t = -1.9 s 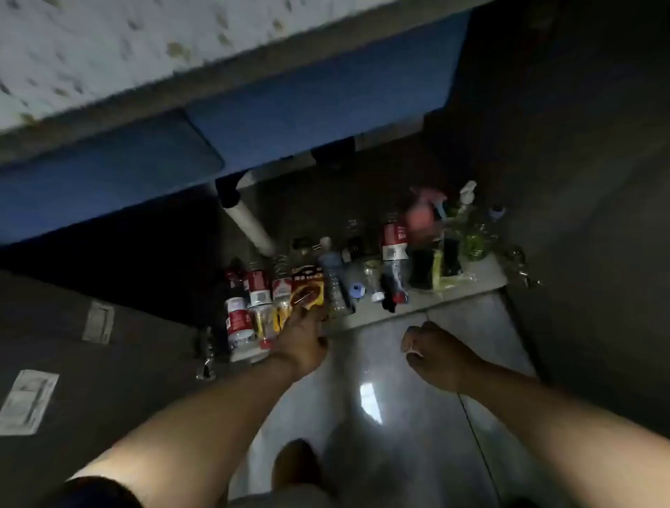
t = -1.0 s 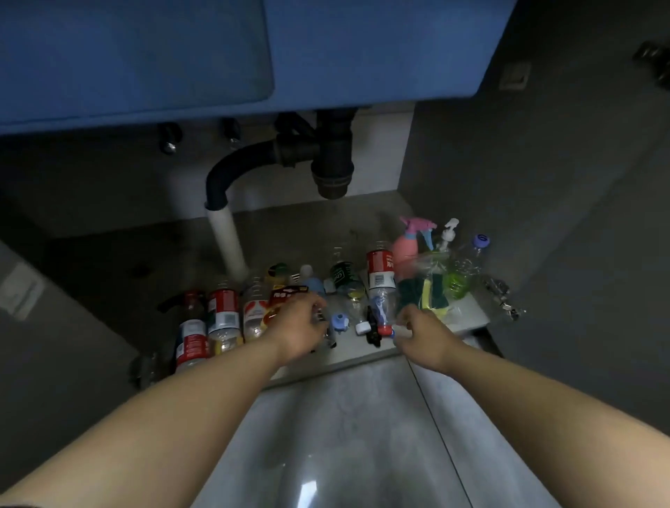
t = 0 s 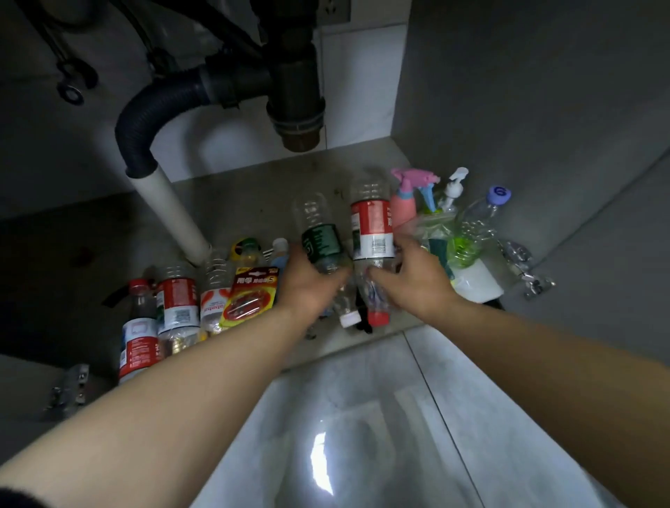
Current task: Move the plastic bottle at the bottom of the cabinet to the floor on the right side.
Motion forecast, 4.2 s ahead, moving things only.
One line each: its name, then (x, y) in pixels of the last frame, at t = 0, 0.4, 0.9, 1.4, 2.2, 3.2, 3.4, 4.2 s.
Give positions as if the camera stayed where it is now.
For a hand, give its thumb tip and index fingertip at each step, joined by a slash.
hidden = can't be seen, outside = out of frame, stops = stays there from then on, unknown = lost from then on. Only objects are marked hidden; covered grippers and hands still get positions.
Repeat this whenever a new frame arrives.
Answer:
clear bottle with dark green label and white cap: (326, 255) (423, 377) (450, 405) (439, 409) (474, 374) (495, 343) stops
clear bottle with red label and red cap: (373, 241) (490, 397) (494, 361) (513, 335) stops
clear bottle with light blue label: (278, 255) (278, 255) (278, 255) (278, 255) (278, 255) (278, 255) (278, 255) (306, 255)
clear bottle with red label and red cap: (139, 337) (139, 337) (139, 337) (139, 337) (139, 337) (139, 337) (139, 337) (118, 312)
left hand: (353, 262)/(323, 245) (438, 412)/(419, 357) (473, 426)/(441, 395) (467, 426)/(443, 404) (447, 400)/(438, 388) (229, 326)/(235, 310) (175, 334)/(148, 306) (146, 340)/(104, 324)
right hand: (363, 268)/(376, 247) (497, 438)/(500, 394) (501, 395)/(517, 361) (507, 425)/(498, 371) (483, 410)/(503, 382) (351, 358)/(348, 340) (285, 338)/(312, 312) (309, 303)/(338, 289)

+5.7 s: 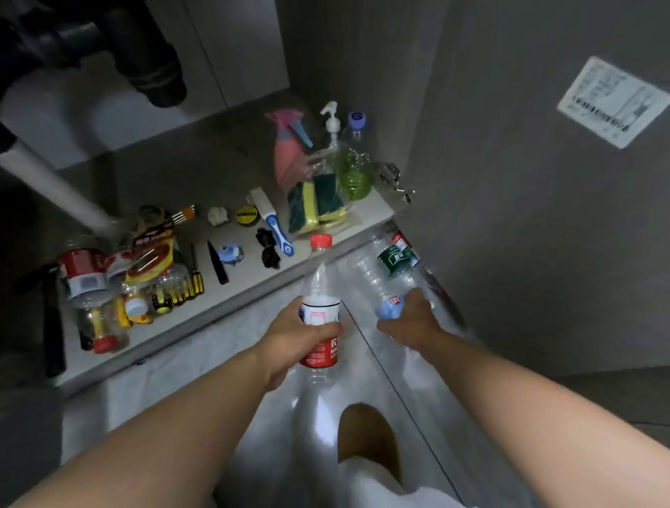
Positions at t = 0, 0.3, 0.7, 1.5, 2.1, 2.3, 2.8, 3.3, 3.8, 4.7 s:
clear bottle with light blue label: (381, 291) (378, 279) (371, 275) (359, 272) stops
clear bottle with red label and red cap: (320, 314) (313, 315) (318, 327) (348, 295) (344, 311) stops
clear bottle with red label and red cap: (88, 288) (88, 288) (88, 288) (88, 288) (88, 288) (88, 288) (85, 287) (83, 262) (310, 308) (324, 299)
red and yellow blister pack: (150, 259) (150, 259) (150, 259) (150, 259) (150, 259) (150, 259) (144, 249) (177, 225) (384, 298) (376, 297)
left hand: (343, 327)/(328, 306) (321, 339)/(307, 316) (307, 344)/(310, 314) (280, 327)/(293, 299) (189, 309)/(203, 292) (116, 307)/(114, 281) (105, 291)/(78, 294) (119, 272)/(95, 259) (328, 324)/(322, 312) (350, 310)/(326, 282)
right hand: (375, 325)/(403, 302) (379, 303)/(404, 277) (374, 294)/(400, 267) (348, 315)/(373, 290) (302, 303)/(303, 288) (241, 302)/(242, 288) (148, 258)/(176, 261) (199, 219)/(200, 219) (406, 300)/(405, 302) (398, 304)/(396, 304)

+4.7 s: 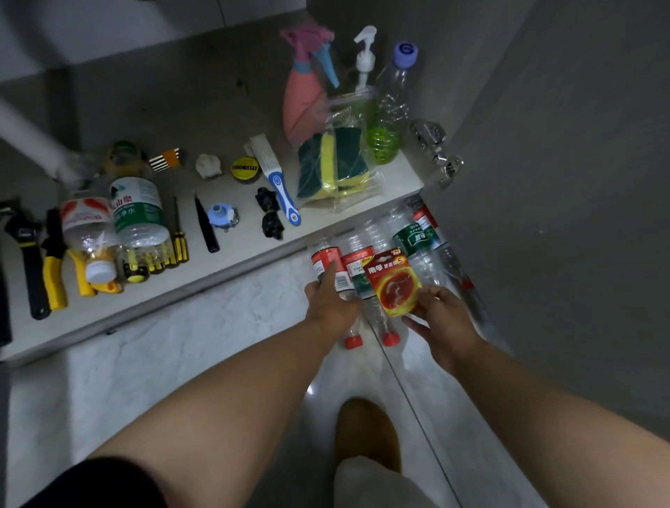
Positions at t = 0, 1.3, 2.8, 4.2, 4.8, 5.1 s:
clear bottle with red label and red cap: (335, 283) (295, 301) stops
red and yellow blister pack: (394, 283) (405, 246) (405, 246) (405, 246) (399, 243) (397, 243)
clear bottle with white and orange label: (88, 222) (88, 222) (289, 215) (343, 294) (333, 300) (333, 300)
clear bottle with green-white label and green cap: (137, 207) (137, 207) (360, 233) (369, 271) (361, 283) (361, 283)
left hand: (363, 296)/(335, 259) (211, 254)/(225, 249) (301, 326)/(287, 241) (348, 304)/(302, 287) (330, 310)/(282, 275) (328, 311)/(279, 277)
right hand: (420, 295)/(415, 293) (282, 272)/(278, 267) (356, 137)/(389, 150) (359, 290)/(378, 263) (395, 271)/(401, 243) (380, 266)/(398, 251)

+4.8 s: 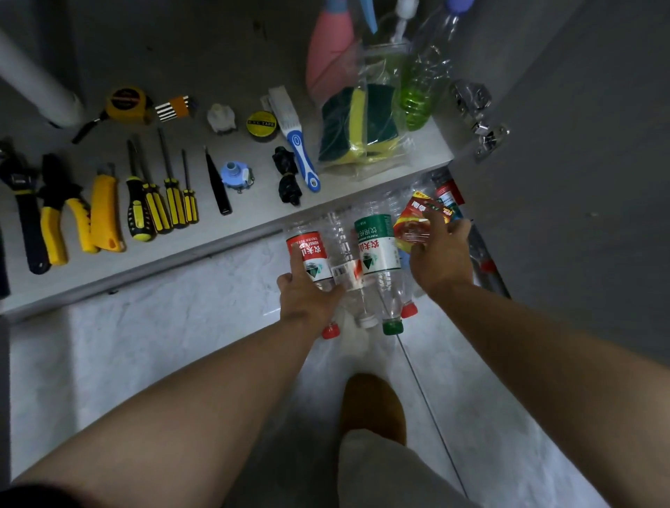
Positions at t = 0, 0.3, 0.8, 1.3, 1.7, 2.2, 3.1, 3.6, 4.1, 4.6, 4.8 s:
clear bottle with green-white label and green cap: (380, 257) (380, 257) (365, 252) (368, 251) (372, 263) stops
blue-capped bottle of green liquid: (428, 68) (428, 68) (428, 68) (428, 68) (428, 68) (422, 67) (237, 81) (228, 88) (361, 139) (409, 241) (396, 255)
pink spray bottle: (332, 50) (332, 50) (332, 50) (332, 50) (332, 50) (332, 50) (334, 42) (340, 3) (497, 202) (482, 322) (481, 315)
left hand: (345, 283)/(296, 244) (343, 285)/(292, 245) (324, 297)/(297, 255) (319, 305)/(295, 259) (316, 229)/(318, 219) (318, 185)/(330, 177) (268, 100)/(219, 74) (247, 89)/(208, 74) (393, 210)/(352, 133) (499, 370)/(432, 235) (479, 387)/(426, 250)
right hand: (415, 248)/(424, 218) (402, 241)/(421, 226) (357, 274)/(379, 221) (358, 272)/(383, 224) (412, 212)/(425, 157) (449, 41)/(442, 4) outside outside (638, 98)/(659, 120) (553, 351)/(559, 345) (540, 348)/(540, 333)

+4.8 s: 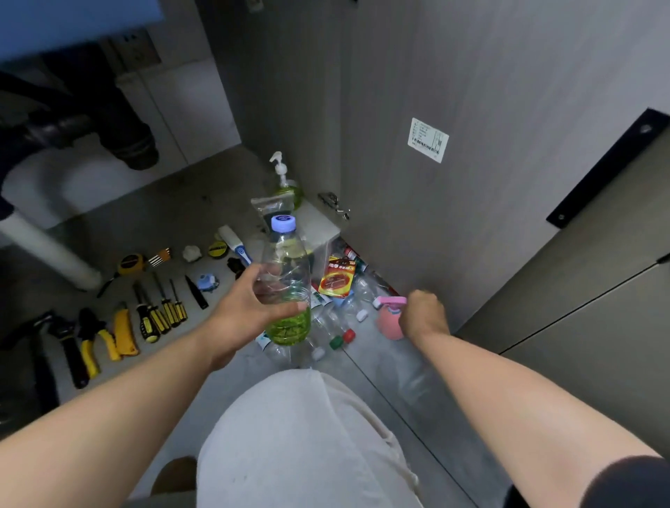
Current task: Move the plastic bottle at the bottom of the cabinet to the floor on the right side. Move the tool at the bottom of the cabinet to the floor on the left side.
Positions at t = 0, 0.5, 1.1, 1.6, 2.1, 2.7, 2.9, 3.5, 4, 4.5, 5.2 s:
blue-capped bottle of green liquid: (285, 281) (325, 302) (379, 345) (368, 334) stops
zip bag with green and yellow sponge: (280, 229) (280, 229) (280, 229) (280, 229) (295, 266) (271, 256) (236, 248) (213, 250) (254, 221) (255, 221) (396, 314)
zip bag with green and yellow sponge: (272, 207) (272, 207) (272, 207) (272, 207) (272, 207) (272, 207) (278, 224) (285, 229) (290, 192) (289, 191) (449, 278)
left hand: (308, 307)/(286, 270) (329, 336)/(325, 287) (264, 328)/(271, 322) (274, 314)/(278, 305) (261, 273)/(260, 262) (259, 268)/(251, 236) (233, 250)/(223, 247) (208, 243)/(205, 242) (237, 204)/(244, 209) (252, 211)/(255, 200) (387, 316)/(356, 235)
right hand: (408, 316)/(409, 309) (338, 283)/(337, 259) (385, 336)/(382, 337) (361, 316)/(369, 298) (314, 261)/(319, 241) (256, 232)/(247, 233) (263, 201)/(260, 194) (263, 236)/(276, 234) (245, 225)/(240, 224) (253, 193)/(230, 196) (411, 339)/(399, 327)

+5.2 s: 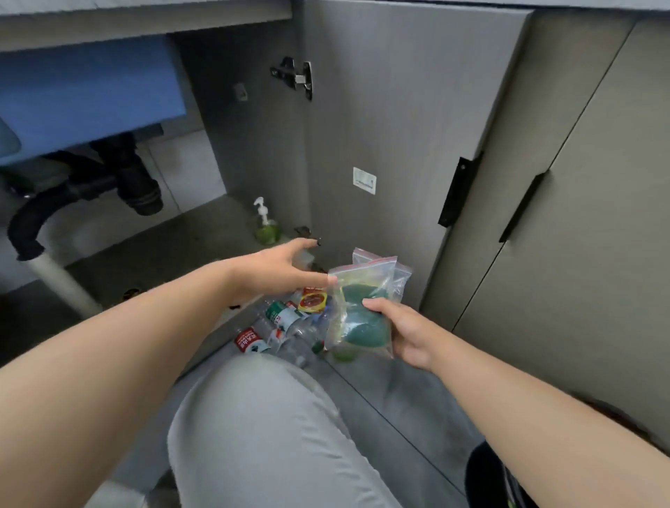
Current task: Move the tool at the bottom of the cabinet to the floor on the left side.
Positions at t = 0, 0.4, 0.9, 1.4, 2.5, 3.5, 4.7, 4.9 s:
zip bag with green and yellow sponge: (361, 312) (398, 383) (392, 369) (415, 369) stops
zip bag with green and yellow sponge: (396, 279) (415, 369) (413, 362) (423, 359) (423, 359) (423, 359) hidden hidden
green soap pump bottle: (266, 228) (266, 228) (266, 228) (266, 228) (255, 246) (342, 369) (326, 364) (326, 364)
left hand: (338, 278)/(320, 240) (284, 306)/(286, 301) (285, 325)/(291, 321) (283, 310)/(288, 307) (241, 289)/(224, 261) (311, 377)/(319, 357) (177, 353)/(186, 337) (174, 363)/(183, 349)
right hand: (363, 309)/(358, 309) (391, 364)/(394, 374) (393, 342)/(396, 362) (342, 302)/(344, 320) (247, 221)/(247, 221) (330, 377)/(334, 354) (243, 305)/(245, 305) (226, 300)/(235, 288)

